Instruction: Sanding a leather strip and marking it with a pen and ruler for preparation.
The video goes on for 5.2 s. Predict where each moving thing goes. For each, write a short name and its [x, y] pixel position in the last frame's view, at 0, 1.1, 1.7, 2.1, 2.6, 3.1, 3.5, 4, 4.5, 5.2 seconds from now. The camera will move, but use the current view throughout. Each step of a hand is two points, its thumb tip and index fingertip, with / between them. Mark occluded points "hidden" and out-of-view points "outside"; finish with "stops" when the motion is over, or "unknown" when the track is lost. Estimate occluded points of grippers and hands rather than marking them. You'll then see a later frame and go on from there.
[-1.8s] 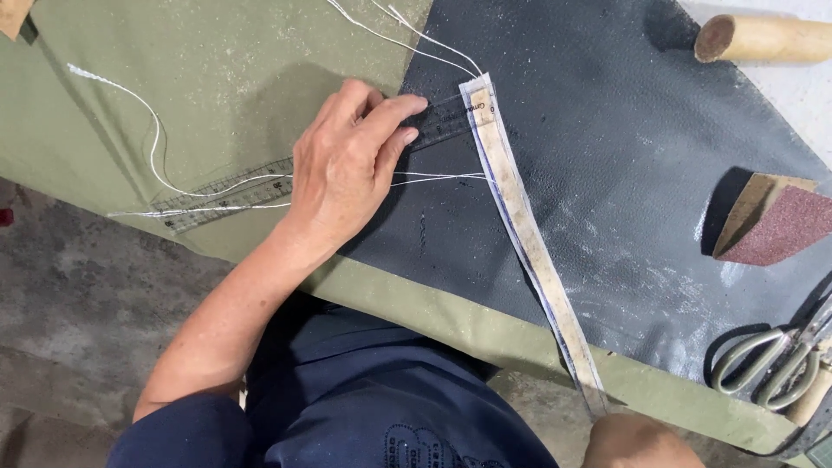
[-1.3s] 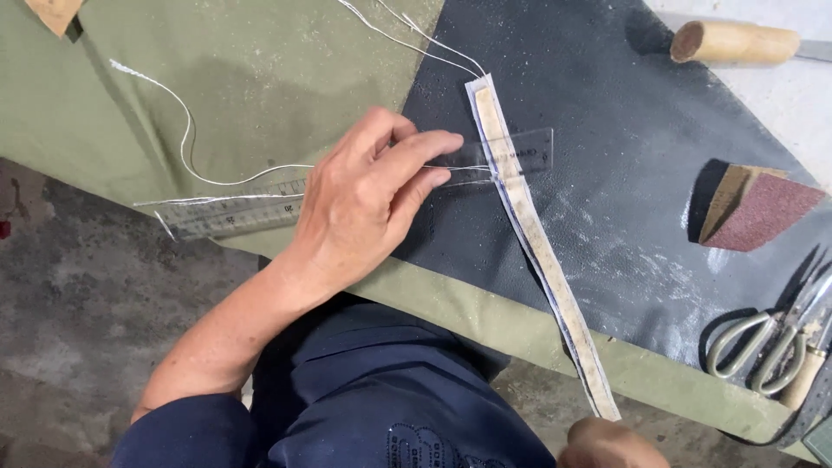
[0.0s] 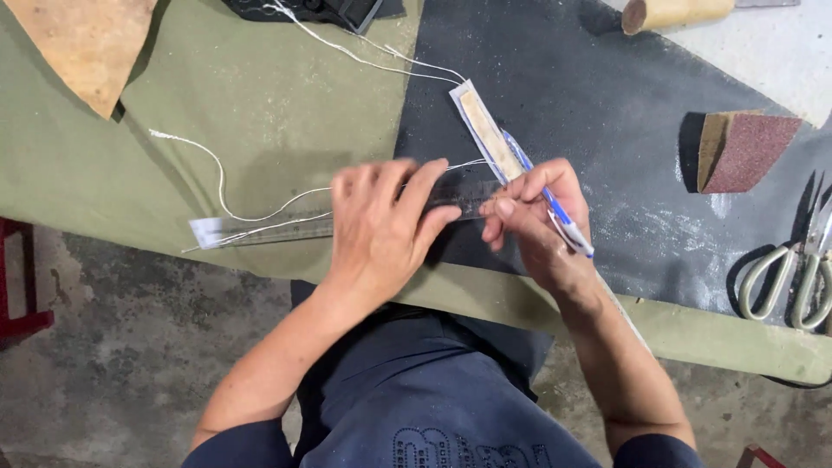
clear plastic ruler: [358, 214] [358, 147] [357, 144] [358, 150] [351, 157] [354, 154] [364, 148] [359, 155] stops
blue and white pen: [551, 199] [568, 148] [559, 152] [558, 145] [559, 139] [544, 122] [545, 119] [539, 117] stops
left hand: [458, 216]/[443, 165] [440, 108]/[428, 92] stops
right hand: [503, 201]/[526, 190] [535, 141]/[525, 131] [524, 146]/[518, 138] [524, 138]/[518, 137] [520, 132]/[527, 128] [506, 107]/[509, 114] [508, 105]/[510, 112] [502, 105]/[506, 113] stops

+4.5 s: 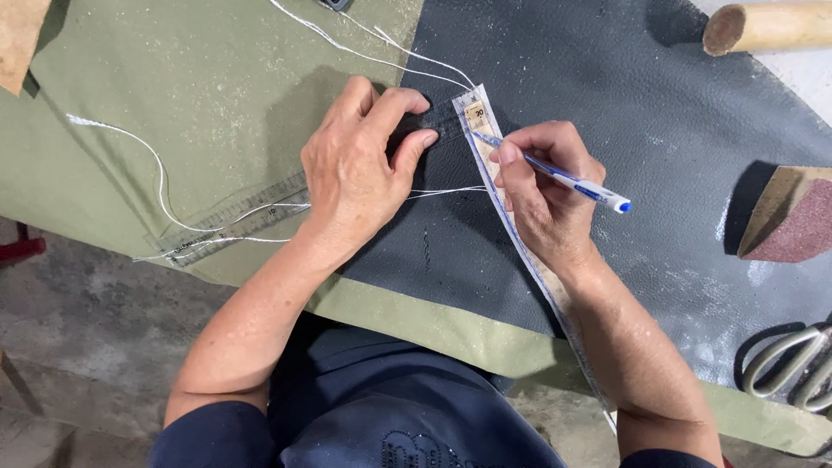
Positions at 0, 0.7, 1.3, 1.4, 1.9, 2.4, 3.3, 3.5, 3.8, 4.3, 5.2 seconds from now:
clear plastic ruler: [322, 181] [322, 182] [321, 185] [331, 187] [350, 164] [350, 166] [320, 204] [326, 212] [335, 207] stops
blue and white pen: [553, 170] [550, 173] [570, 182] [565, 164] [530, 151] [527, 143] [593, 233] [603, 225] [588, 228] [588, 230] [555, 225]
left hand: [431, 130]/[419, 111] [431, 128]/[417, 111] [441, 131]/[417, 110] [458, 141]/[418, 102] [464, 130]/[422, 67] [464, 131]/[425, 61] [423, 144]/[433, 123] [420, 165]/[428, 150] [435, 159]/[442, 142] [436, 157]/[450, 141] [431, 157]/[449, 145]
right hand: [506, 146]/[509, 155] [507, 147]/[506, 159] [526, 150]/[519, 155] [540, 138]/[526, 128] [483, 152]/[499, 142] [486, 156]/[503, 139] [583, 211]/[564, 179] [607, 210]/[561, 166] [564, 202]/[546, 170] [566, 205]/[545, 173] [516, 195]/[516, 201]

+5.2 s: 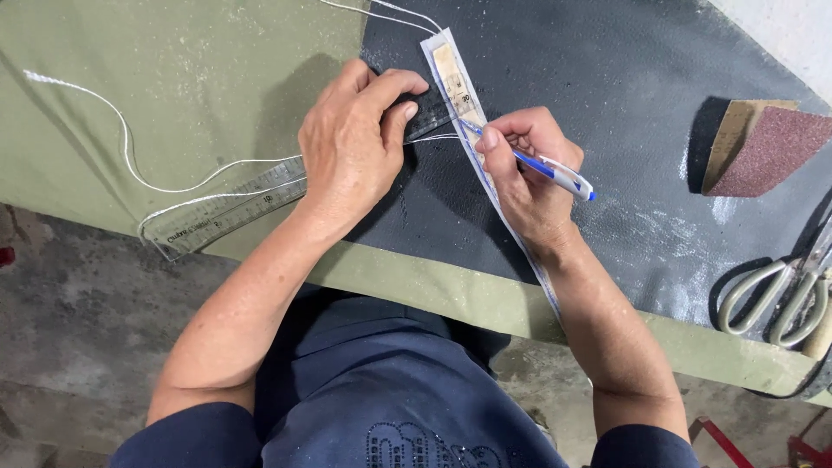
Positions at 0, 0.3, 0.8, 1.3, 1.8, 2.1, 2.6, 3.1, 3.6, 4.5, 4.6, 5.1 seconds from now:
clear plastic ruler: [312, 169] [311, 171] [308, 168] [306, 166] [182, 49] [203, 40] stops
leather strip with white threads: [504, 198] [504, 198] [504, 198] [504, 198] [511, 200] [526, 226] [534, 234] [531, 192] stops
blue and white pen: [528, 160] [521, 164] [508, 170] [609, 144] [638, 338] [596, 341] [632, 325] [672, 233] [550, 265] [525, 244] [523, 245] [517, 241]
left hand: [404, 105]/[420, 90] [404, 105]/[419, 89] [404, 104]/[417, 90] [399, 100]/[397, 78] outside [473, 121]/[510, 102] [454, 164]/[459, 154] [378, 137]/[380, 128] [503, 287]/[528, 217] [494, 293]/[513, 204] [475, 285]/[492, 194] [470, 280]/[486, 187]
right hand: [488, 132]/[489, 142] [486, 134]/[487, 147] [480, 142]/[480, 149] [582, 111]/[564, 106] [634, 309]/[636, 298] [557, 315]/[591, 310] [589, 307]/[615, 300] [619, 222]/[653, 213] [509, 258]/[533, 240] [492, 240]/[507, 225] [492, 237]/[505, 224] [486, 233]/[498, 222]

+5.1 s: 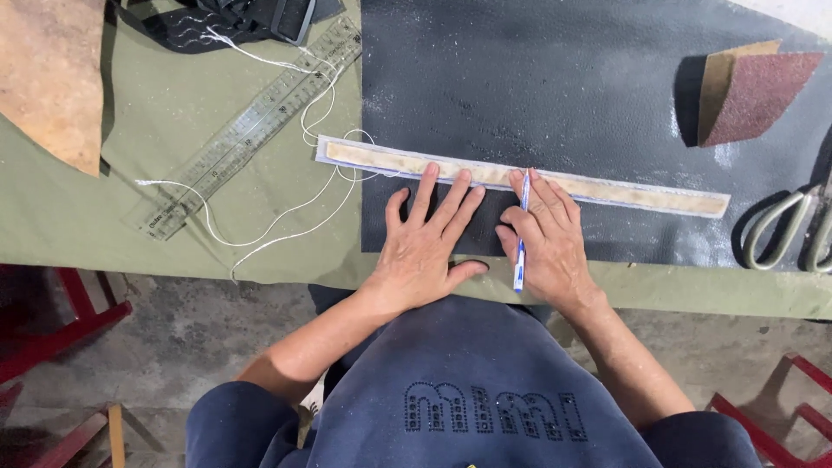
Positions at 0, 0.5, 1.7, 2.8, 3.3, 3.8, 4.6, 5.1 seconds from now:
blue and white pen: [523, 229] [495, 232] [721, 238] outside outside stops
folded reddish sandpaper: [755, 95] [755, 95] [755, 95] [755, 95] [752, 94] [674, 145] [460, 163] [479, 163]
left hand: [488, 269]/[484, 191] [472, 266]/[464, 183] [474, 255]/[459, 175] [474, 252]/[453, 176] [474, 249]/[455, 175] [482, 245]/[471, 191] [460, 239]/[436, 183] [459, 239]/[435, 185]
right hand: [494, 228]/[503, 217] [464, 237]/[476, 217] [697, 218]/[716, 214] outside [760, 107]/[812, 78] [648, 162]/[674, 121] [442, 173]/[447, 165] [469, 175]/[481, 166]

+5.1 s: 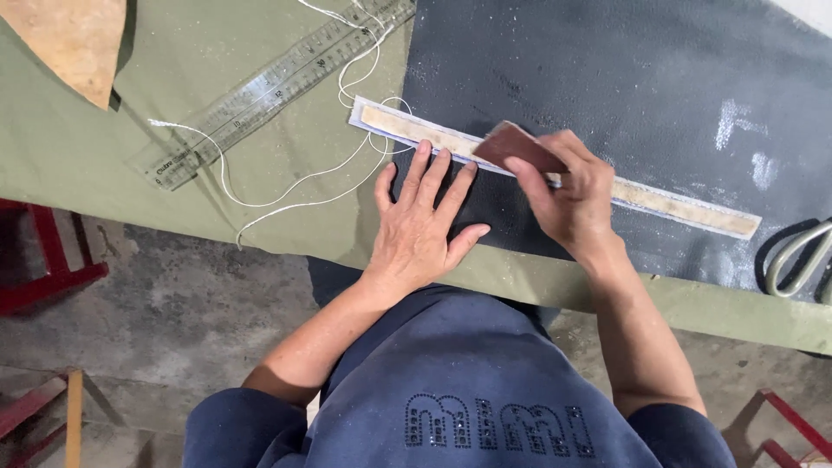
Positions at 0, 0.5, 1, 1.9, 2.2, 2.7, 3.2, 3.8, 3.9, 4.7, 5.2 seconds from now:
folded reddish sandpaper: [520, 151] [500, 145] [457, 126] [459, 128] [436, 125] [518, 160] [511, 160] [542, 176] [546, 177] [614, 183] [575, 175]
left hand: [491, 227]/[474, 167] [489, 227]/[473, 167] [484, 223]/[463, 172] [473, 219]/[456, 176] [474, 217]/[456, 178] [475, 219]/[457, 166] [478, 218]/[459, 165] [480, 217]/[459, 164] [480, 217]/[458, 165] [478, 216]/[460, 168] [514, 229]/[500, 161]
right hand: [511, 161]/[524, 153] [487, 159]/[498, 152] [445, 133]/[455, 138] [441, 138]/[451, 135] [414, 132]/[420, 133] [495, 164]/[506, 152] [494, 154]/[497, 154] [529, 168]/[528, 167] [528, 173]/[532, 168] [594, 191]/[602, 168] [561, 179]/[567, 167]

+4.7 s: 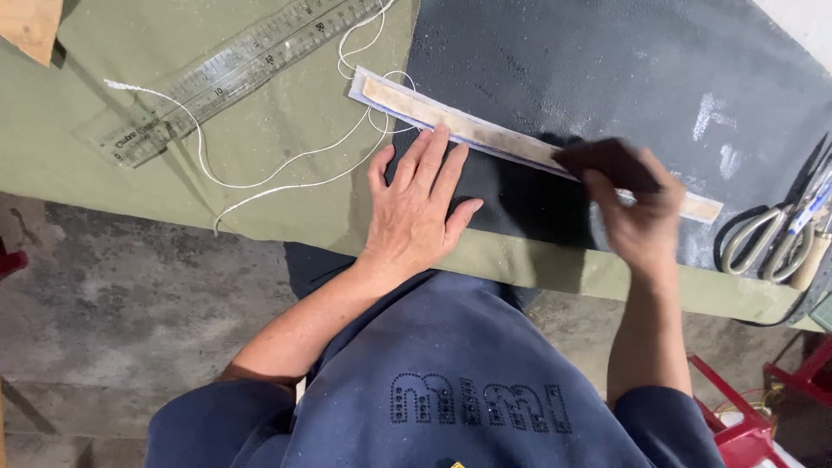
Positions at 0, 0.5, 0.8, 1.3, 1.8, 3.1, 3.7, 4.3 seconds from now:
leather strip with white threads: [532, 152] [532, 152] [532, 152] [532, 152] [532, 152] [541, 154] [534, 163] [458, 125]
folded reddish sandpaper: [607, 165] [573, 158] [578, 163] [570, 165] [701, 211] [613, 209] [677, 211] [632, 186]
left hand: [479, 197]/[463, 147] [512, 210]/[503, 141] [514, 209]/[506, 140] [518, 207]/[506, 141] [516, 211]/[506, 147] [537, 159]/[558, 137] [528, 156]/[549, 146] [549, 157]/[560, 136]
right hand: [590, 173]/[600, 150] [560, 160]/[567, 148] [557, 157]/[559, 152] [556, 153]/[548, 151] [678, 214]/[689, 198] [610, 213]/[602, 182] [655, 195]/[670, 194] [618, 170]/[613, 162]

